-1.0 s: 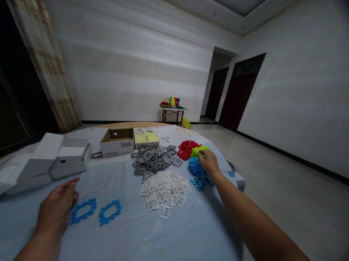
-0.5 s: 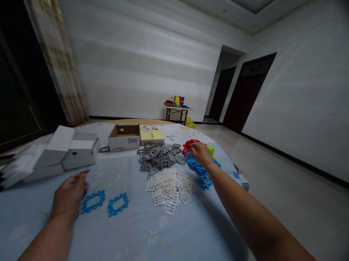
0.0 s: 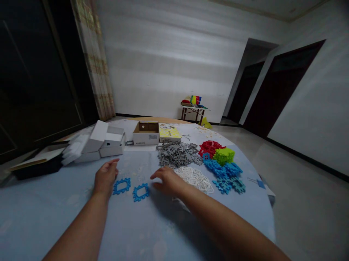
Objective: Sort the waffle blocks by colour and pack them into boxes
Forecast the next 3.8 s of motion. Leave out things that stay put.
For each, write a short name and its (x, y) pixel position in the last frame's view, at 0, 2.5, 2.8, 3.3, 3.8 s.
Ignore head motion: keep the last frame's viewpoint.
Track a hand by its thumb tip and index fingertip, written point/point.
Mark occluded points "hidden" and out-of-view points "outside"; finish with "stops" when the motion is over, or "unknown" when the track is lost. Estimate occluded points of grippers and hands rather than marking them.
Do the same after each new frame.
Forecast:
blue waffle frame block: (122, 186) (122, 186) (122, 186) (121, 187) (144, 186)
right hand: (155, 185)/(151, 179) (224, 165)/(225, 158) (187, 177)/(184, 167) (123, 196)/(121, 181) (147, 181)/(148, 185)

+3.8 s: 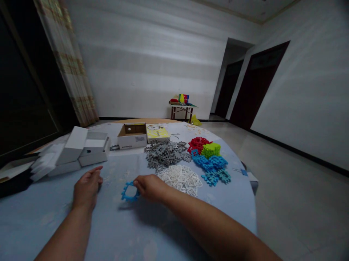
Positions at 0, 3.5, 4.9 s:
left hand: (101, 170)/(101, 166) (166, 152)/(164, 151) (205, 166)/(205, 164)
right hand: (134, 186)/(135, 190) (204, 156)/(199, 157) (216, 163)/(207, 158)

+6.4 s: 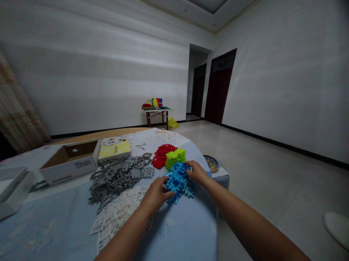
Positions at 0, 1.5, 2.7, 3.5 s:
left hand: (172, 194)/(170, 179) (44, 260)/(50, 256) (50, 259)/outside outside
right hand: (187, 170)/(183, 163) (143, 244)/(127, 249) (147, 241)/(136, 249) (146, 241)/(136, 249)

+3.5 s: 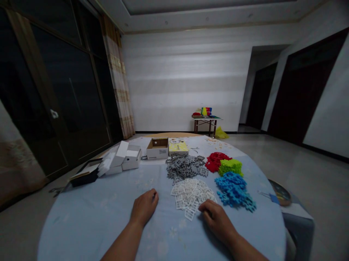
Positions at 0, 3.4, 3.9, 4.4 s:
shallow black box: (86, 174) hidden (127, 171) hidden
flat white box insert: (87, 169) hidden (128, 168) hidden

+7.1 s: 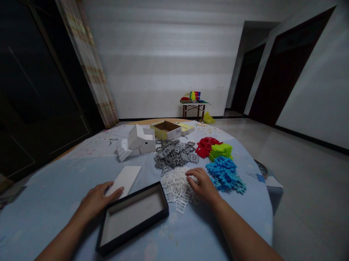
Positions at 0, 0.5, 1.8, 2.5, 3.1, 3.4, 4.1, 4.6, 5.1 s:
shallow black box: (134, 216) (134, 216) (134, 216) (134, 216) (134, 216) (134, 216) (134, 216) (137, 215) (139, 201)
flat white box insert: (124, 182) (124, 175) (120, 175) stops
handful of white waffle blocks: hidden hidden (179, 180) (172, 171) (131, 212) stops
left hand: (121, 189)/(115, 183) (121, 177)/(121, 171) (127, 180)/(132, 184) (128, 180)/(133, 182) (127, 181)/(133, 183) (128, 180)/(133, 182) (127, 180)/(132, 182) (129, 198)/(130, 199) (132, 188)/(132, 189)
right hand: (189, 178)/(186, 176) (185, 184)/(185, 173) (183, 189)/(180, 177) (174, 172)/(172, 165) (154, 187)/(152, 176) (184, 176)/(186, 164) (180, 187)/(181, 172) (179, 186)/(176, 175) (182, 180)/(178, 175)

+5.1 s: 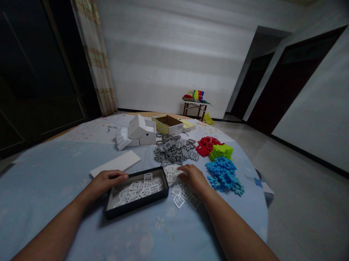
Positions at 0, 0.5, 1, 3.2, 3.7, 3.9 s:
handful of white waffle blocks: (173, 173) (178, 169) (149, 175) hidden hidden hidden
white lattice waffle block: hidden hidden hidden hidden (178, 169) (183, 162)
right hand: (182, 175)/(177, 170) (180, 168)/(176, 161) (147, 175)/(141, 162) (176, 181)/(173, 175) (179, 173)/(175, 169) (182, 165)/(180, 163)

